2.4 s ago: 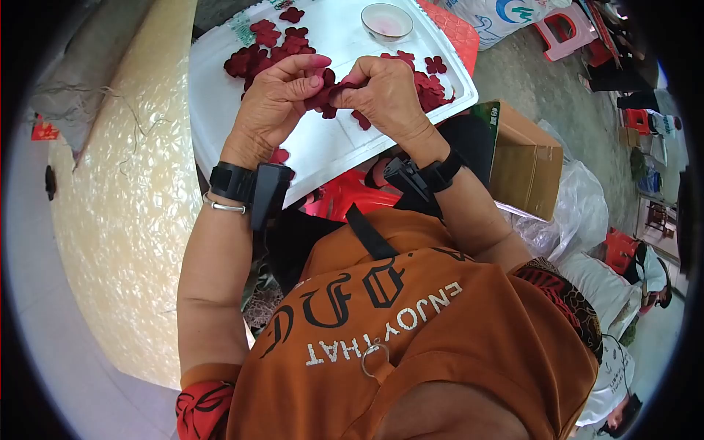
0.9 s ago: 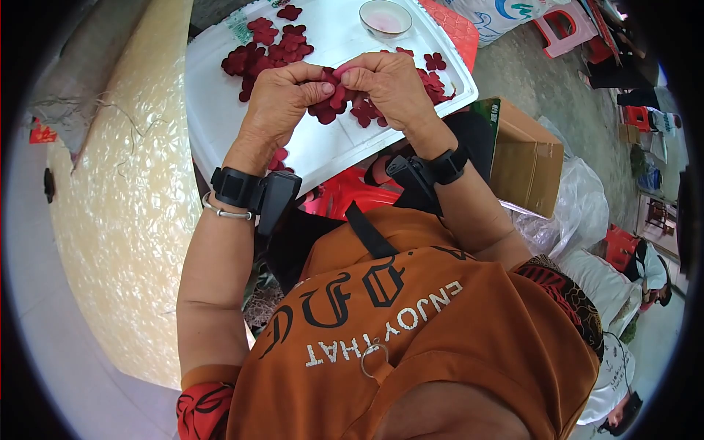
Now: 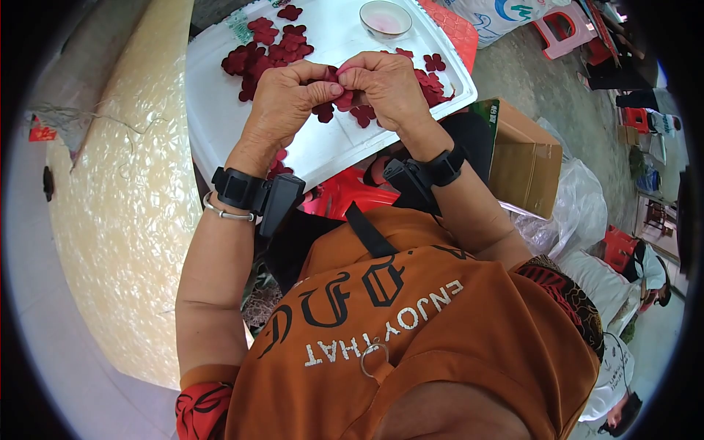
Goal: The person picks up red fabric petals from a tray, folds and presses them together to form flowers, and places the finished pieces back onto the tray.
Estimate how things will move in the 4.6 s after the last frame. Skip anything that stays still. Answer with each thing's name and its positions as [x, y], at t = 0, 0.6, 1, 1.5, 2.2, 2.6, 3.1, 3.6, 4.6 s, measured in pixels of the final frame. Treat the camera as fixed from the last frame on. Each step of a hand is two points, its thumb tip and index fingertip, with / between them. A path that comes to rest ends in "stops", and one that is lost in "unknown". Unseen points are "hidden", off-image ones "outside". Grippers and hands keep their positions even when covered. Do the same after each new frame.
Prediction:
bunch of dark red fabric petals: [329, 101] [327, 104] [334, 95] [330, 97] [301, 77] [325, 97] [326, 100] [332, 102] [318, 103]
red fabric petal piece: hidden hidden hidden hidden [372, 59] [353, 64] [370, 59] [383, 62] [353, 62]
left hand: [342, 87]/[341, 76] [341, 85]/[342, 76] [334, 81]/[339, 75] [334, 79]/[338, 69] [299, 59]/[302, 46] [331, 80]/[337, 57] [331, 79]/[335, 52] [336, 85]/[343, 58] [329, 79]/[331, 63]
right hand: [339, 73]/[336, 73] [341, 74]/[338, 79] [347, 70]/[342, 74] [351, 65]/[351, 72] [388, 46]/[387, 42] [367, 62]/[366, 54] [383, 67]/[391, 60] [397, 70]/[393, 65] [363, 55]/[362, 57]

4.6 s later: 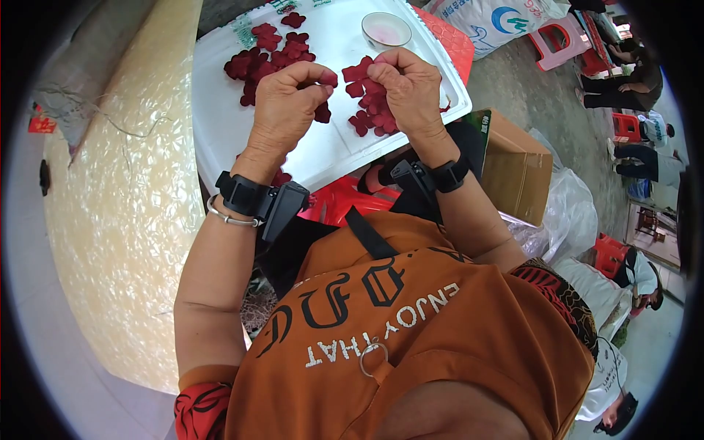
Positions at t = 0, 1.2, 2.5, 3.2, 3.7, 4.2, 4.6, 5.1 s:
bunch of dark red fabric petals: [322, 111] [318, 125] [312, 127] [311, 119] [312, 124] [318, 125] stops
red fabric petal piece: [359, 73] [351, 90] [347, 94] [340, 90] [340, 75] [348, 83] [354, 85] [351, 80]
left hand: [334, 88]/[336, 73] [341, 82]/[343, 86] [343, 92]/[343, 87] [336, 80]/[335, 78] [342, 88]/[332, 81] [344, 86]/[341, 87] stops
right hand: [368, 67]/[367, 68] [367, 85]/[360, 79] [357, 90]/[356, 85] [347, 90]/[346, 84] [350, 82]/[352, 77] [353, 83]/[349, 83] [359, 79]/[355, 86] [365, 69]/[354, 73]

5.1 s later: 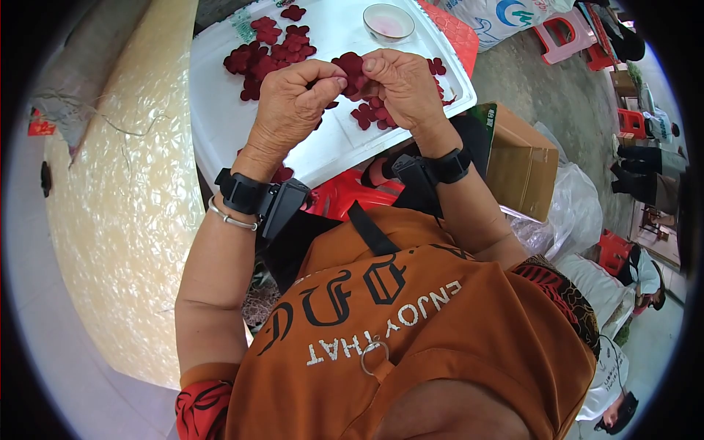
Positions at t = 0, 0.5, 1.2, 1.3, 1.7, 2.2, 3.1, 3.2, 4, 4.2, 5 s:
bunch of dark red fabric petals: [321, 117] [320, 122] [318, 119] [318, 119] [317, 117] [320, 117] [316, 119] [315, 118] [312, 111] stops
red fabric petal piece: [351, 73] [347, 81] [355, 84] [356, 82] [351, 84] [349, 84] [344, 78] [343, 79] [335, 69] [332, 66] [327, 72]
left hand: [342, 81]/[342, 80] [344, 84]/[345, 83] [341, 88]/[339, 86] [341, 86]/[339, 86] [347, 79]/[343, 79] [343, 75]/[342, 74] [339, 74]/[340, 75] [344, 81]/[343, 77] [327, 69]/[328, 69] [324, 65]/[325, 66] [322, 65]/[323, 65]
right hand: [365, 61]/[354, 66] [354, 70]/[350, 73] [365, 75]/[360, 75] [367, 75]/[363, 74] [360, 75]/[356, 76] [360, 73]/[354, 74] [352, 76]/[349, 79] [354, 74]/[351, 79] [374, 61]/[370, 60] [389, 60]/[387, 54] [380, 66]/[382, 56]

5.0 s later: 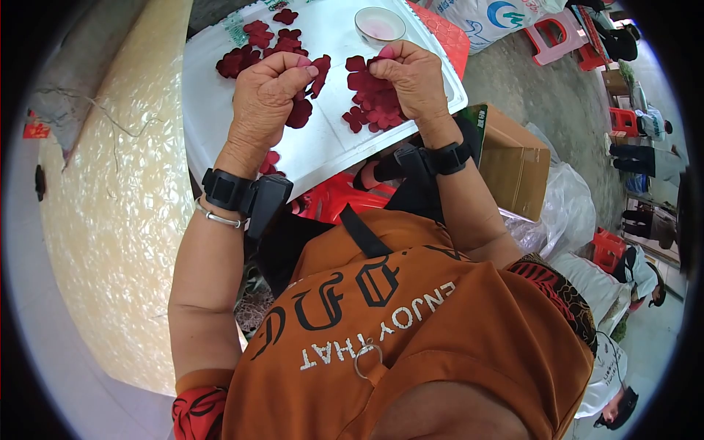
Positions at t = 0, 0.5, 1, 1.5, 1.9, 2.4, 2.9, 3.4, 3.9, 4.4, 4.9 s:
bunch of dark red fabric petals: [299, 112] [308, 118] [310, 119] [309, 126] [307, 124] [306, 127] hidden hidden hidden hidden [306, 129]
red fabric petal piece: [319, 75] [332, 79] [340, 80] [344, 85] [338, 85] [338, 88] [339, 95] [339, 95] stops
left hand: [314, 68]/[315, 67] [328, 78]/[326, 75] [337, 81]/[328, 75] [339, 84]/[335, 82] [332, 78]/[334, 81] [332, 83]/[335, 87] [337, 92]/[338, 91] [336, 90]/[336, 87] stops
right hand: [372, 69]/[374, 59] [342, 75]/[338, 76] [347, 73]/[340, 75] [345, 84]/[343, 79] [340, 79]/[337, 80] [341, 80]/[339, 85] [345, 80]/[343, 93] [347, 76]/[341, 91] stops

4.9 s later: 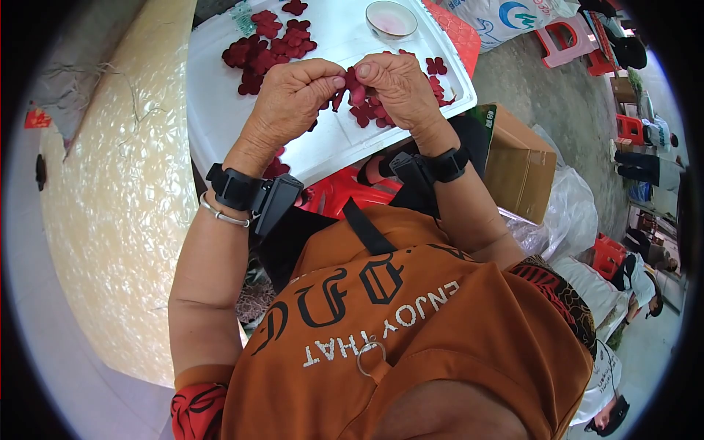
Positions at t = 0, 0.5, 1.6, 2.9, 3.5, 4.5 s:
right hand: [357, 67]/[348, 80] [354, 66]/[349, 82] [347, 80]/[355, 74] [350, 79]/[345, 75] [347, 82]/[344, 81] [349, 86]/[345, 85]

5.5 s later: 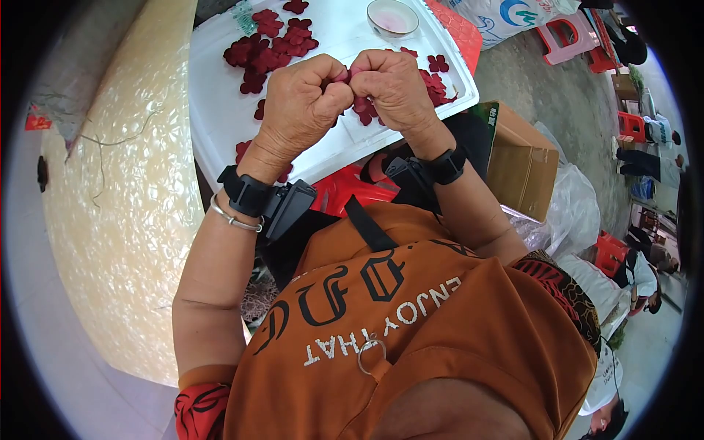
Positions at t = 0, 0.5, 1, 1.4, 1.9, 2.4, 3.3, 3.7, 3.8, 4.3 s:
left hand: [344, 89]/[338, 87] [337, 79]/[340, 80] [342, 86]/[338, 82] [338, 89]/[332, 83] [336, 81]/[339, 80] [337, 88]/[339, 87] [334, 83]/[337, 85] [333, 82]/[338, 84] [329, 78]/[334, 78] [336, 81]/[341, 83]

